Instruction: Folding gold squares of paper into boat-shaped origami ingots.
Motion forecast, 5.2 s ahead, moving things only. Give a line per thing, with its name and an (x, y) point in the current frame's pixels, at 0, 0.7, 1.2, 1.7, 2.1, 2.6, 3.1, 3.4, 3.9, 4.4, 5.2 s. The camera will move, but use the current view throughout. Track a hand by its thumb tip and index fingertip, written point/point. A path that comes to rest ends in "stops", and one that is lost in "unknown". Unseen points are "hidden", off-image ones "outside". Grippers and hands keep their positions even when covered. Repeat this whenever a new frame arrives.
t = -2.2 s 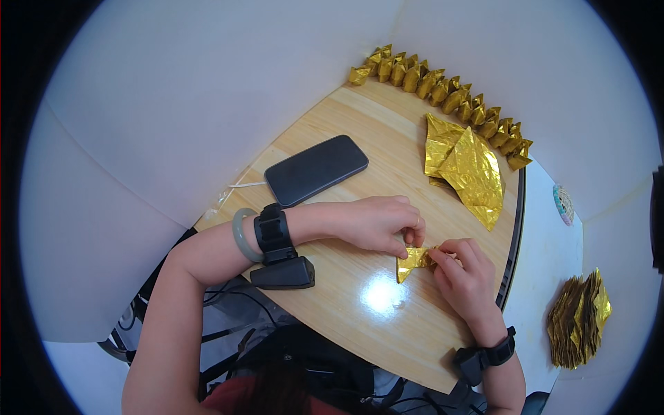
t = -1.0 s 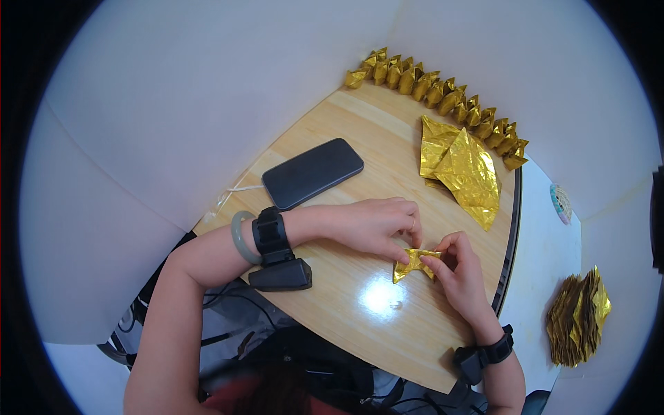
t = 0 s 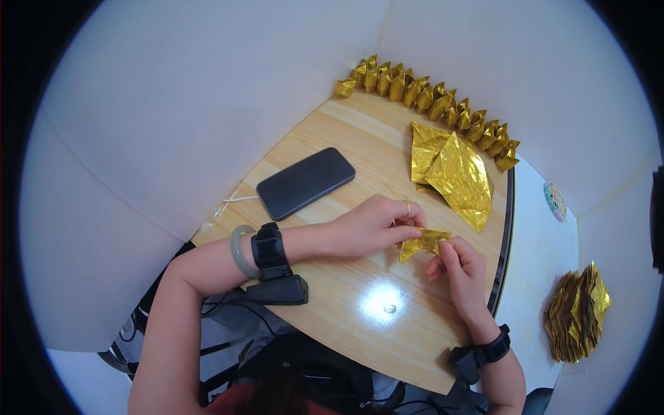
gold paper ingot: (424, 242) (421, 239) (428, 246) (432, 243) (434, 254) (437, 247) (435, 271) (419, 270) (415, 269) (421, 218) hidden
left hand: (417, 237)/(418, 231) (414, 234)/(419, 226) (417, 244)/(420, 234) (422, 236)/(425, 227) (426, 238)/(430, 238) (422, 230)/(421, 224) (410, 257)/(423, 248) (398, 269)/(401, 262) (397, 274)/(396, 264) (391, 220)/(400, 215) (346, 88)/(345, 90)
right hand: (442, 244)/(431, 254) (433, 247)/(432, 252) (451, 238)/(433, 240) (451, 238)/(428, 228) (451, 239)/(429, 237) (455, 232)/(433, 236) (434, 242)/(421, 252) (443, 254)/(446, 244) (416, 291)/(429, 271) (440, 259)/(443, 237) (415, 264)/(417, 259)

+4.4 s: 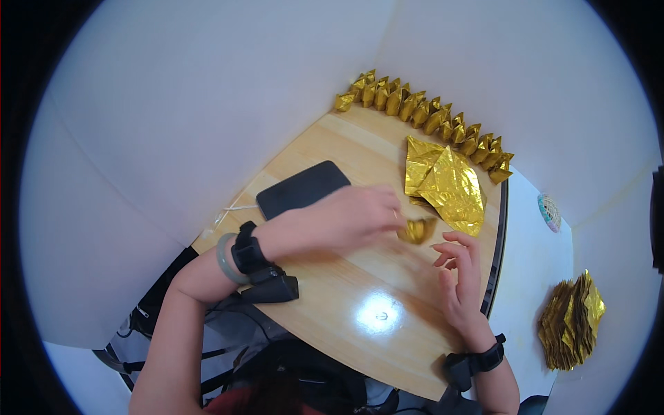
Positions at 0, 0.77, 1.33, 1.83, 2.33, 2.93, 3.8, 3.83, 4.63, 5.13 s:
gold paper ingot: (416, 230) hidden hidden (344, 102) stops
gold foil paper sheet: (452, 191) (452, 191) (452, 191) (458, 193) (450, 208) (440, 233) (417, 253) (418, 252) (412, 242) (414, 243)
left hand: (388, 232)/(396, 227) (348, 102)/(346, 104) (356, 97)/(354, 95) (436, 214)/(449, 172) (417, 239)/(428, 202) (392, 249)/(414, 216) (406, 230)/(413, 222) (405, 233)/(412, 225) (387, 224)/(391, 219) (379, 231)/(389, 227)
right hand: (435, 270)/(437, 249) (410, 275)/(412, 270) unknown

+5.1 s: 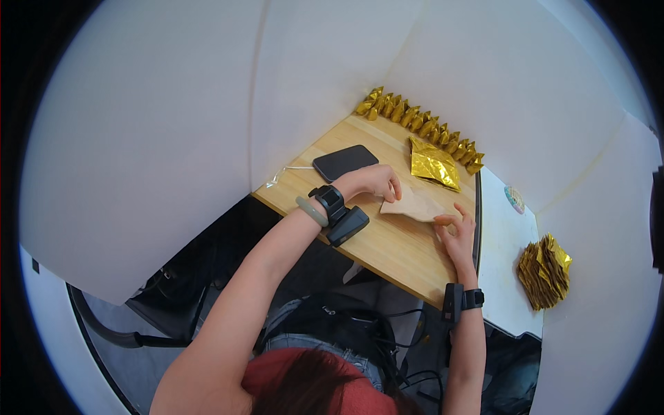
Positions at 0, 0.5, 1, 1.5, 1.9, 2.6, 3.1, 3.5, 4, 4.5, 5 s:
gold foil paper sheet: (417, 204) (423, 202) (426, 202) (425, 195) (417, 199) (422, 205) (421, 206) (425, 199) (417, 217) (423, 223) (419, 216)
left hand: (389, 200)/(395, 198) (405, 168)/(408, 164) (413, 222)/(425, 221) (411, 206)/(426, 204) (410, 202)/(423, 187) (408, 204)/(413, 184) (406, 206)/(413, 187) (415, 182)/(417, 176) (401, 195)/(410, 178) (404, 215)/(416, 212) (405, 214)/(409, 209)
right hand: (435, 228)/(439, 219) (441, 219)/(449, 225) (414, 227)/(431, 204) (421, 209)/(433, 192) (416, 206)/(428, 185) (436, 214)/(443, 195) (429, 218)/(434, 196) (439, 204)/(438, 199) (438, 210)/(437, 198) (431, 235)/(425, 212) (430, 217)/(433, 214)

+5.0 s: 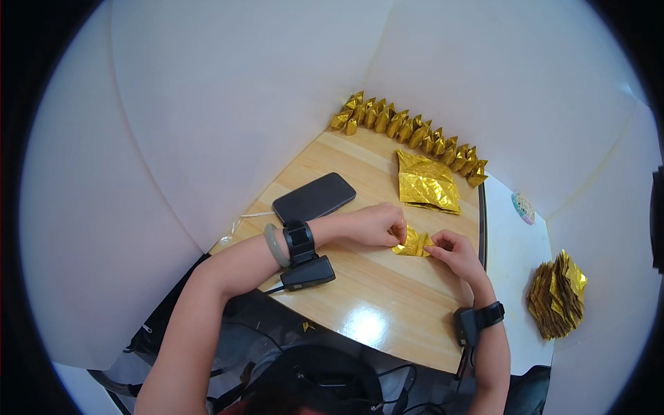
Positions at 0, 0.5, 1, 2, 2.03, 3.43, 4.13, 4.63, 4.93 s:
gold foil paper sheet: (414, 244) (416, 230) (421, 239) (424, 244) (426, 244) (411, 251) (420, 251) stops
left hand: (395, 250)/(400, 242) (396, 242)/(401, 238) (402, 243)/(405, 229) (398, 253)/(406, 251) (398, 253)/(406, 250) (394, 263)/(409, 232) (409, 262)/(414, 229) unknown
right hand: (426, 250)/(429, 245) (425, 252)/(427, 246) (408, 265)/(411, 255) (447, 252)/(444, 232) (449, 251)/(445, 231) (396, 262)/(413, 222) (430, 242)/(441, 219) (431, 242)/(440, 223) (433, 256)/(437, 233)

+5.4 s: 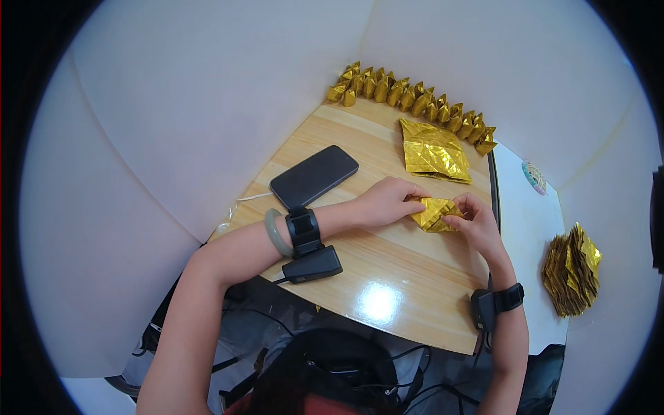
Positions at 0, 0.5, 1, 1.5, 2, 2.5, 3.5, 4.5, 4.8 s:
gold foil paper sheet: (436, 214) (431, 214) (429, 218) (427, 219) (427, 218) (429, 214) (422, 221) (430, 220) (424, 219)
left hand: (426, 204)/(425, 204) (409, 223)/(412, 217) (409, 229)/(422, 213) (413, 238)/(420, 218) (412, 233)/(412, 216) (414, 216)/(410, 211) (408, 220)/(419, 220) (406, 214)/(416, 217) (408, 212)/(416, 216)
right hand: (444, 219)/(450, 208) (456, 227)/(448, 218) (434, 238)/(439, 220) (434, 237)/(438, 221) (445, 233)/(444, 220) (447, 219)/(448, 217) (418, 237)/(418, 197) (453, 205)/(448, 206) (446, 207)/(439, 202)

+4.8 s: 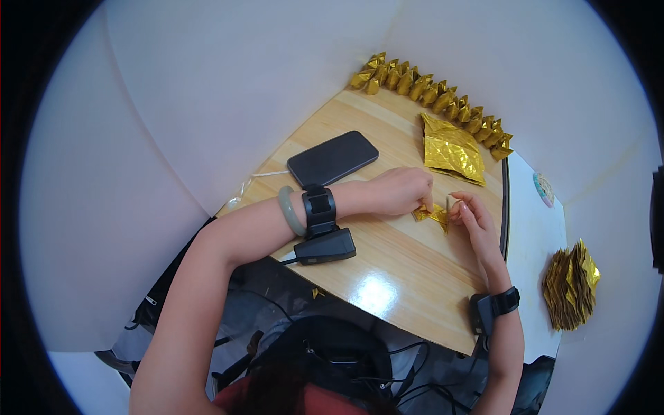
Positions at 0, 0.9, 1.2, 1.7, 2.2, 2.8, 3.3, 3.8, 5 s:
left hand: (421, 206)/(428, 211) (427, 202)/(424, 197) (424, 205)/(424, 201) (422, 209)/(429, 203) (421, 209)/(427, 202) (422, 207)/(428, 200) (422, 214)/(435, 194) (436, 205)/(449, 191) (422, 208)/(429, 204)
right hand: (459, 205)/(452, 200) (441, 226)/(445, 207) (439, 227)/(442, 207) (446, 218)/(448, 205) (446, 216)/(449, 202) (448, 223)/(445, 211) (442, 220)/(447, 206) (440, 219)/(448, 192) (447, 214)/(457, 199)

